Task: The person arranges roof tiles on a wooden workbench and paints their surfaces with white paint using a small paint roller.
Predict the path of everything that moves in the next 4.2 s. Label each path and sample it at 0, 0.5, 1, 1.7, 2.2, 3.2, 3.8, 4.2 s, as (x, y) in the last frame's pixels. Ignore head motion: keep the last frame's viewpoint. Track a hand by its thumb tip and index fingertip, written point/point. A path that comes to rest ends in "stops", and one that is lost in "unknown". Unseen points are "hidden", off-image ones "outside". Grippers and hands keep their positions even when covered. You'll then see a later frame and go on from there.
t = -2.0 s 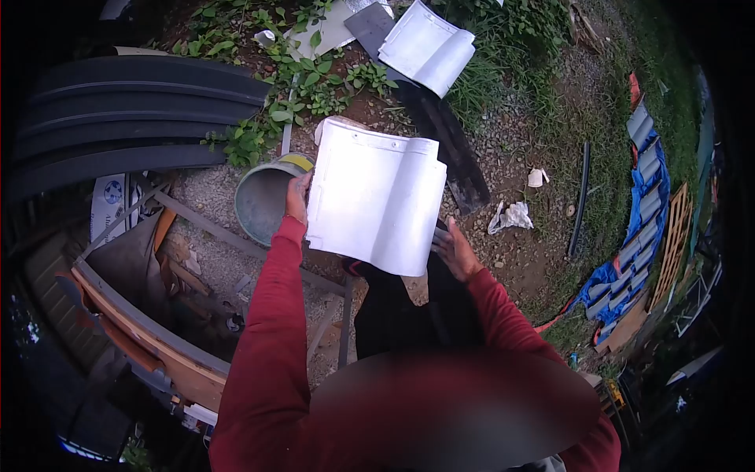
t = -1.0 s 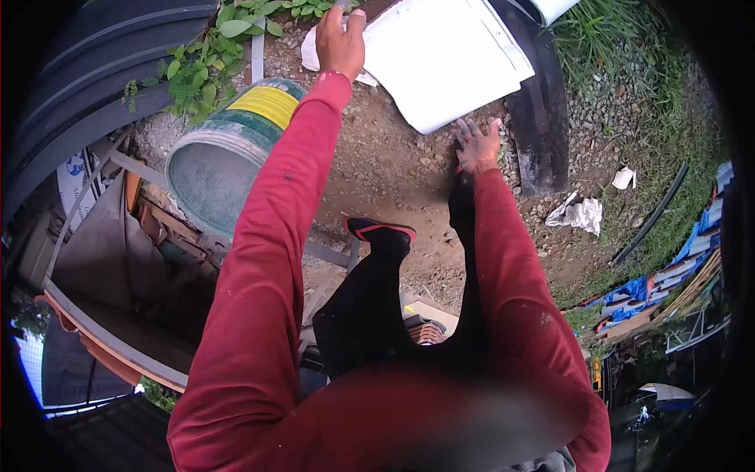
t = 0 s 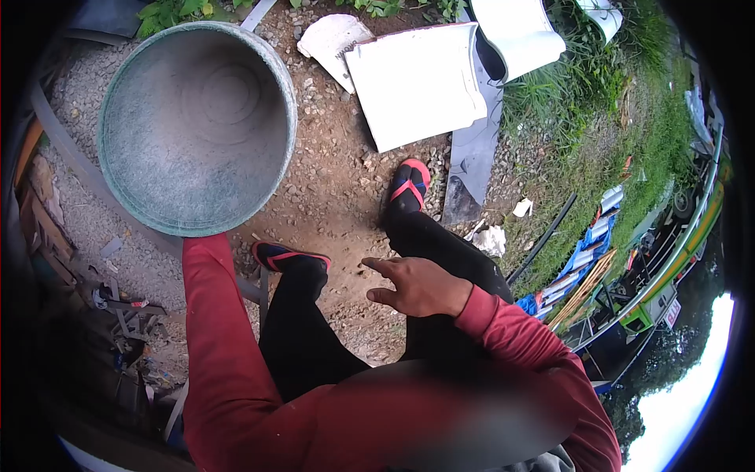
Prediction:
round blue cloth pad: hidden hidden (293, 273) (375, 400) outside outside (154, 471) (154, 471)
left hand: (220, 181)/(208, 184) (216, 175)/(207, 184) (299, 286)/(288, 287) outside/(389, 449) outside (271, 455)/(275, 450) (154, 462)/(150, 455) (107, 445)/(106, 430)
right hand: (373, 295)/(370, 260) (374, 289)/(373, 257) (386, 305)/(390, 278) (418, 462)/(386, 468) outside outside unknown

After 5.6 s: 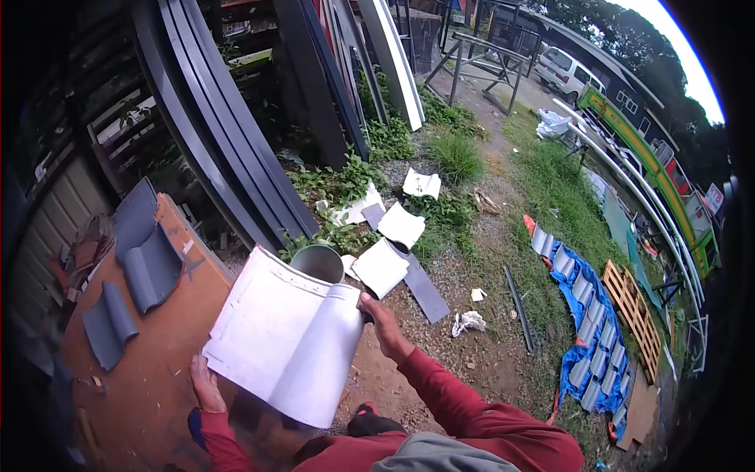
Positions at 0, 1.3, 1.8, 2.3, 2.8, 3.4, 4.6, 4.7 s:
white painted roof tile: (287, 336) (508, 219) (533, 189) (509, 153) (486, 138) (462, 140) (467, 145) (467, 145)
left hand: (189, 364)/(196, 354) (463, 199)/(457, 211) (499, 176)/(490, 187) (483, 150)/(480, 159) (460, 141)/(459, 149) (439, 147)/(436, 154) (515, 198)/(515, 204) (534, 216)/(535, 219)
right hand: (365, 298)/(350, 314) (552, 221)/(538, 234) (559, 194)/(550, 209) (534, 162)/(529, 172) (504, 146)/(500, 154) (474, 146)/(473, 154) (492, 144)/(490, 146) (506, 151)/(503, 153)

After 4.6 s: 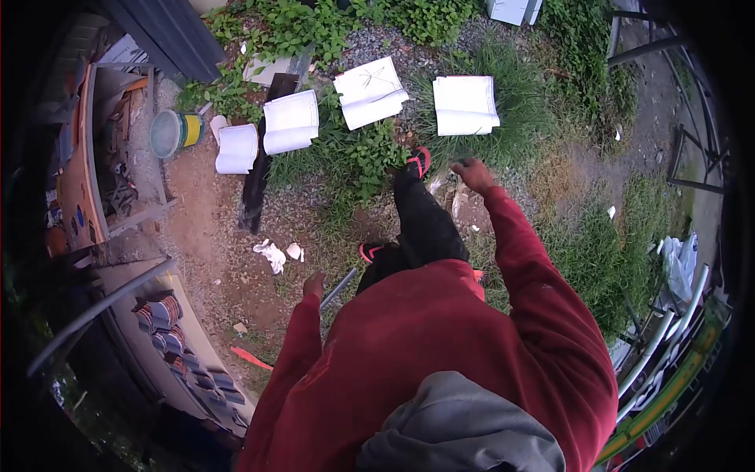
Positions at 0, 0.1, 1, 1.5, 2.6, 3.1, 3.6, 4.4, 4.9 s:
left hand: (322, 272)/(324, 274) (321, 313)/(324, 315) (251, 335)/(253, 338) (231, 336)/(236, 338) (105, 283)/(106, 282) (116, 289)/(117, 289) (82, 278)/(84, 279) (56, 257)/(57, 257) (55, 239)/(60, 236)
right hand: (453, 167)/(461, 163) (451, 212)/(456, 206) (250, 187)/(254, 183) (195, 241)/(196, 233) (72, 246)/(72, 243) (69, 235)/(69, 230) (72, 232)/(69, 225) (57, 249)/(60, 243) (56, 238)/(61, 235)

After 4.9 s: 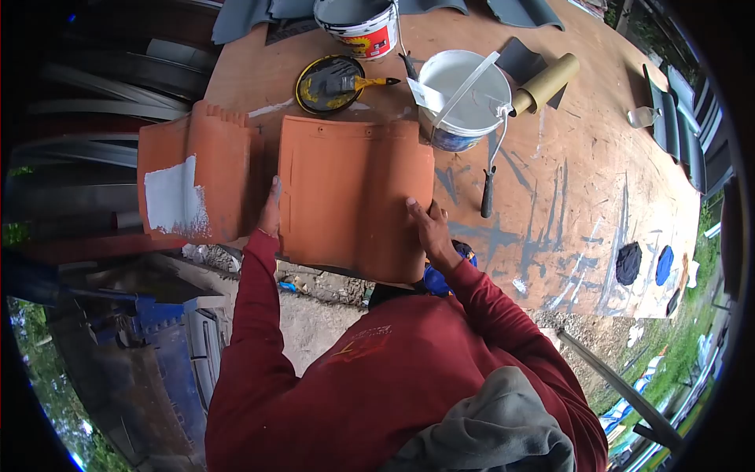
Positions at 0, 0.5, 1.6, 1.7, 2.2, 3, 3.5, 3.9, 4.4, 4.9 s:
terracotta roof tile: (354, 197) (346, 193) (352, 225) (361, 228) (381, 237) (409, 241) (562, 261) (581, 243) (579, 222) (625, 236)
terracotta roof tile: hidden hidden (341, 207) (348, 214) (374, 223) (417, 230) (573, 250) (581, 249) (579, 232) (577, 214)
left hand: (274, 178)/(288, 177) (270, 170)/(298, 168) (298, 198)/(284, 184) (298, 209)/(277, 191) (319, 192)/(295, 173) (334, 225)/(331, 215) (523, 275)/(514, 260) (560, 219)/(543, 215) (554, 208)/(541, 201) (627, 221)/(617, 219)
right hand: (410, 199)/(420, 202) (394, 198)/(423, 199) (371, 249)/(405, 215) (390, 251)/(414, 220) (434, 250)/(447, 222) (480, 259)/(473, 245) (620, 288)/(605, 266) (623, 248)/(616, 247) (613, 235)/(617, 227) (650, 239)/(647, 240)

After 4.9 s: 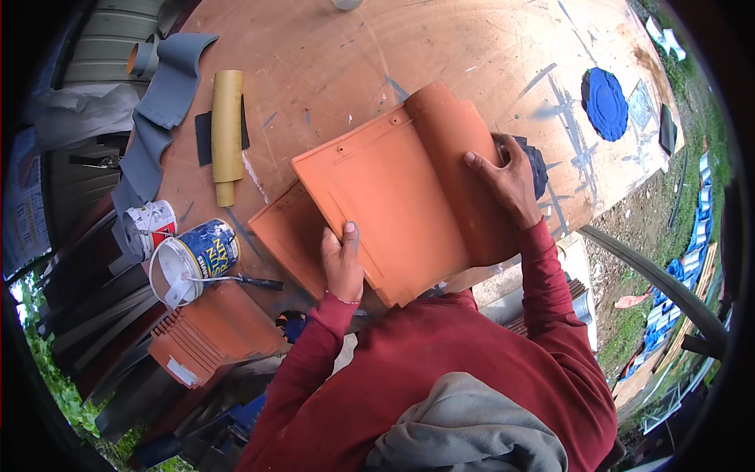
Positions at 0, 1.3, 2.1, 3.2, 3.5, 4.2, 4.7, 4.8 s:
terracotta roof tile: (413, 195) (491, 111) (466, 179) stops
small paint roller: (231, 278) (231, 278) (231, 278) (164, 271) (169, 264) (165, 275) (231, 254) (298, 247)
left hand: (347, 220)/(351, 214) (339, 258)/(319, 240) (285, 324)/(275, 322) stops
right hand: (468, 156)/(490, 139) (507, 112)/(525, 90) (268, 316)/(247, 301) (151, 277)/(151, 275) (149, 271)/(151, 267) (155, 278)/(153, 274) (274, 291)/(265, 274) (331, 273)/(323, 257)

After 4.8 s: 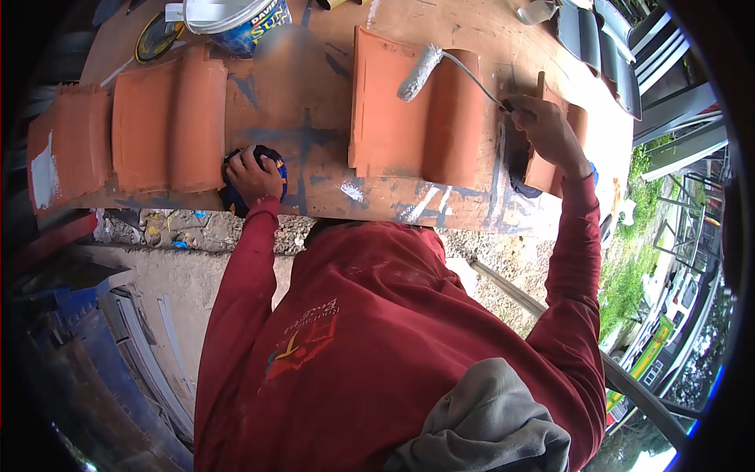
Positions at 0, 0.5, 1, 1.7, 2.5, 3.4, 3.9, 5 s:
small paint roller: (468, 73) (457, 104) (456, 121) (471, 118) (409, 87) (475, 76) (457, 73) (482, 77)
right hand: (513, 107)/(504, 95) (491, 116)/(481, 112) (497, 147)/(484, 130) (502, 113)/(498, 110) (465, 86)/(461, 85) (513, 70)/(508, 67) (494, 68)/(488, 66) (527, 79)/(522, 77)

